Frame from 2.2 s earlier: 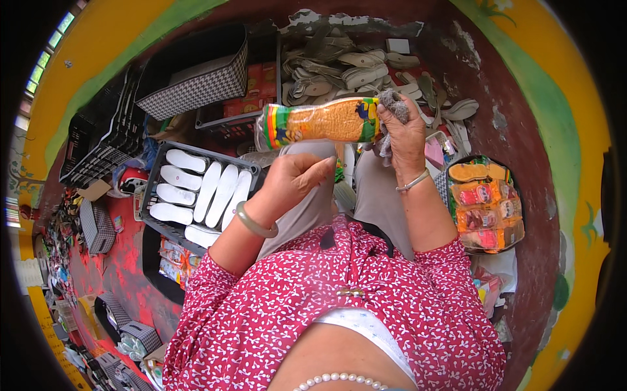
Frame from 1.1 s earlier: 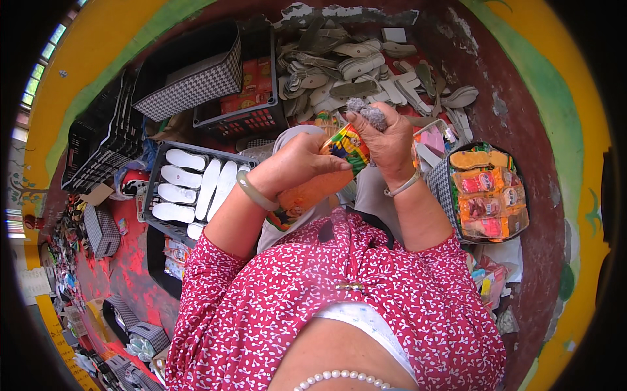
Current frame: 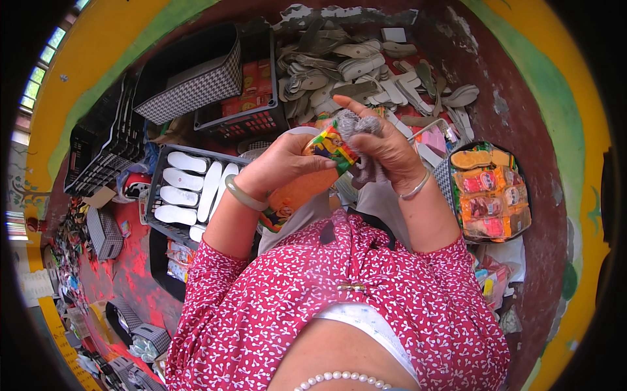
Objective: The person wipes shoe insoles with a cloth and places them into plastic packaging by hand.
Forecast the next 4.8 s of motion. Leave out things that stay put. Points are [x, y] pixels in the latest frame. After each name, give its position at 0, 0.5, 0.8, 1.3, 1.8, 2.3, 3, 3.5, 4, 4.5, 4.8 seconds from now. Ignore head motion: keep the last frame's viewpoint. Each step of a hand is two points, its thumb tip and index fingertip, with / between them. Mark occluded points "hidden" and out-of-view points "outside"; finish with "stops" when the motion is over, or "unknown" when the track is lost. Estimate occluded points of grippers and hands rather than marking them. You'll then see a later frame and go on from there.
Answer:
orange insole pack with green header: [306, 180] [321, 183] [328, 179] [292, 167] [310, 163] [318, 167] [252, 150] [290, 164] [290, 170] [298, 175] [305, 179]
grey cloth: [360, 137] [371, 120] [375, 113] [426, 121] [367, 137] [364, 134] [401, 121] [345, 125] [301, 139] [309, 127] [324, 118]
left hand: [335, 163]/[338, 150] [346, 170]/[341, 164] [354, 163]/[346, 162] [300, 142]/[305, 136] [325, 142]/[326, 135] [336, 152]/[336, 143] [232, 116]/[257, 108] [278, 136]/[300, 130] [262, 133]/[296, 120] [306, 151]/[322, 124] [316, 167]/[327, 134]
right hand: [362, 127]/[341, 105] [354, 115]/[363, 109] [362, 108]/[372, 101] [452, 90]/[432, 90] [401, 101]/[362, 85] [365, 116]/[369, 98] [436, 96]/[416, 91] [351, 115]/[356, 87] [290, 168]/[280, 140] [313, 120]/[306, 97] [325, 100]/[318, 98]

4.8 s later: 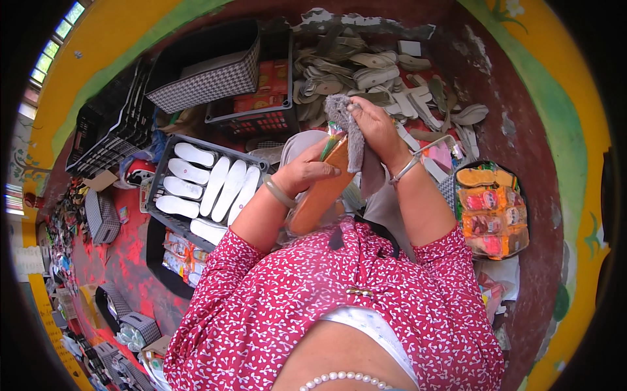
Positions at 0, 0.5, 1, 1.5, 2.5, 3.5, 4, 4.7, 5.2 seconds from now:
orange insole pack with green header: [321, 184] [322, 179] [296, 156] [310, 165] [314, 145] [272, 132] [310, 151] [323, 169] [317, 175]
grey cloth: [346, 125] [359, 130] [387, 132] [325, 109] [303, 109] [388, 145] [370, 132] [379, 165] [374, 168]
left hand: [334, 172]/[346, 141] [322, 175]/[343, 144] [290, 140]/[313, 101] [298, 137]/[319, 111] [283, 98]/[308, 91] [241, 98]/[264, 83] [302, 140]/[319, 102] [339, 144]/[347, 122] [331, 145]/[343, 132]
right hand: [349, 108]/[341, 105] [363, 106]/[347, 101] [406, 105]/[390, 99] [320, 135]/[298, 115] [309, 115]/[296, 96] [392, 116]/[386, 101] [394, 102]/[383, 91] [359, 133]/[360, 126] [361, 129]/[366, 121]

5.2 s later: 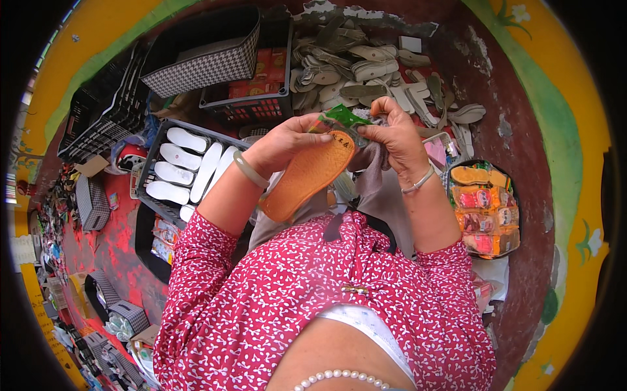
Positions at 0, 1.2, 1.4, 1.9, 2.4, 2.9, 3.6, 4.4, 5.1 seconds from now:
orange insole pack with green header: [312, 168] [291, 168] [296, 170] [306, 176] [312, 176] [324, 169] [282, 142] [283, 87] [297, 98]
grey cloth: [372, 163] [407, 127] [392, 116] [335, 123] [346, 123] [372, 113] [466, 110] [348, 164] [344, 167]
left hand: [329, 137]/[342, 124] [299, 132]/[311, 121] [311, 129]/[322, 120] [324, 125]/[342, 124] [320, 153]/[328, 122] [332, 171]/[343, 155] [282, 135]/[292, 122] [262, 71]/[262, 62] [307, 110]/[309, 86]
right hand: [361, 123]/[367, 115] [425, 105]/[420, 95] [420, 100]/[416, 89] [337, 133]/[353, 100] [341, 130]/[349, 118] [367, 111]/[374, 109] [478, 94]/[470, 98] [344, 138]/[332, 132] [345, 142]/[336, 136]

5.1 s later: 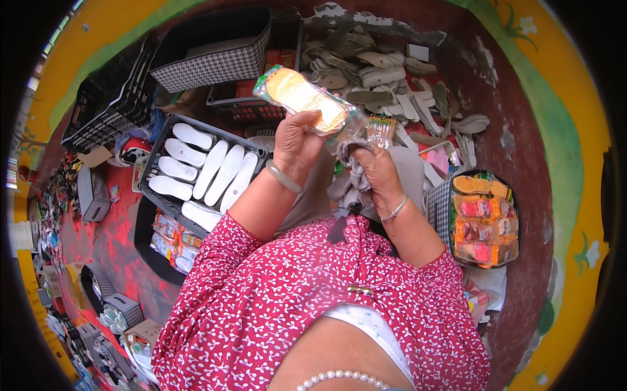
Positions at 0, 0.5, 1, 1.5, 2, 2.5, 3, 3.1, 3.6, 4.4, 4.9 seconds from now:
orange insole pack with green header: [308, 102] [288, 80] [309, 77] [306, 88] [247, 78] [377, 104] [472, 133] [477, 141] [485, 237] [473, 258] hidden
grey cloth: [352, 173] [395, 125] [358, 151] [354, 160] [356, 180] [369, 135] [383, 112] [393, 113] [350, 99] [341, 109] [338, 110]
left hand: [318, 114]/[320, 90] [319, 113]/[317, 80] [339, 124]/[341, 98] [332, 119]/[330, 91] [263, 82]/[257, 60] [345, 136]/[353, 124] [396, 138]/[403, 121] [400, 147]/[412, 134] [363, 130]/[364, 104] [343, 131]/[348, 115] [340, 131]/[345, 118]
right hand: [354, 148]/[345, 142] [432, 110]/[399, 92] [348, 144]/[343, 133] [345, 145]/[339, 137] [352, 165]/[345, 155] [377, 119]/[357, 116] [416, 140]/[424, 131] [427, 141]/[434, 134] [490, 242]/[494, 239] [468, 256]/[491, 257] unknown

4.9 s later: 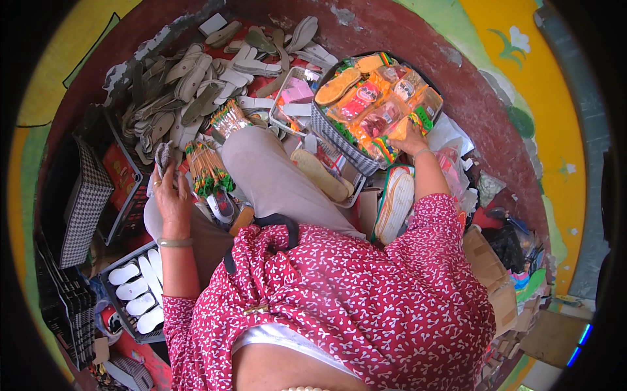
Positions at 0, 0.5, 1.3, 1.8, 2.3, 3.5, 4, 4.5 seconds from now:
grey cloth: [162, 163] [166, 163] [165, 146] [222, 106] [217, 120] [225, 104] [195, 121] [156, 200]
orange insole pack with green header: [241, 219] [241, 219] [241, 219] [241, 219] [251, 224] [132, 210] [124, 226] [148, 210]
left hand: [179, 174]/[173, 161] [181, 175]/[177, 161] [149, 155]/[148, 133] [129, 136]/[144, 124] [251, 220]/[251, 219] [124, 175]/[142, 155] [109, 195]/[120, 167] [138, 180]/[155, 153]

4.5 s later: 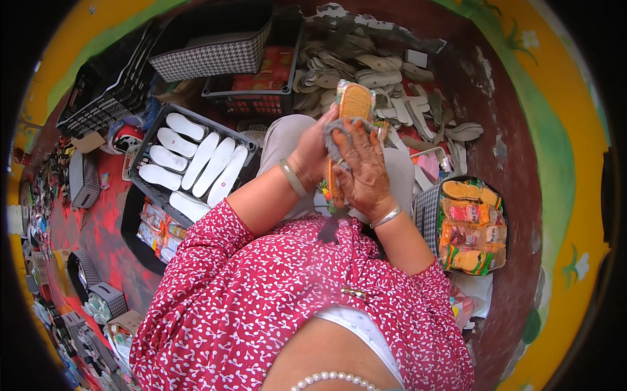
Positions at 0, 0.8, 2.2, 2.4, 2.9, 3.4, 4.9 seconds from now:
grey cloth: [343, 140] [347, 139] [392, 113] [411, 113] [335, 119] [339, 127] [384, 170]
orange insole pack with green header: [348, 145] [357, 150] [378, 175] [365, 162] [336, 137] [299, 106] [352, 148]
left hand: [333, 107]/[365, 111] [329, 108]/[361, 109] [350, 120]/[375, 123] [339, 110]/[364, 111] [314, 91]/[339, 89] [262, 81]/[285, 69] [320, 136]/[314, 88]
right hand: [334, 166]/[336, 133] [331, 163]/[330, 131] [411, 99]/[398, 101] [434, 105]/[419, 96] [339, 153]/[328, 131] [348, 180]/[337, 168] [375, 169]/[376, 158]

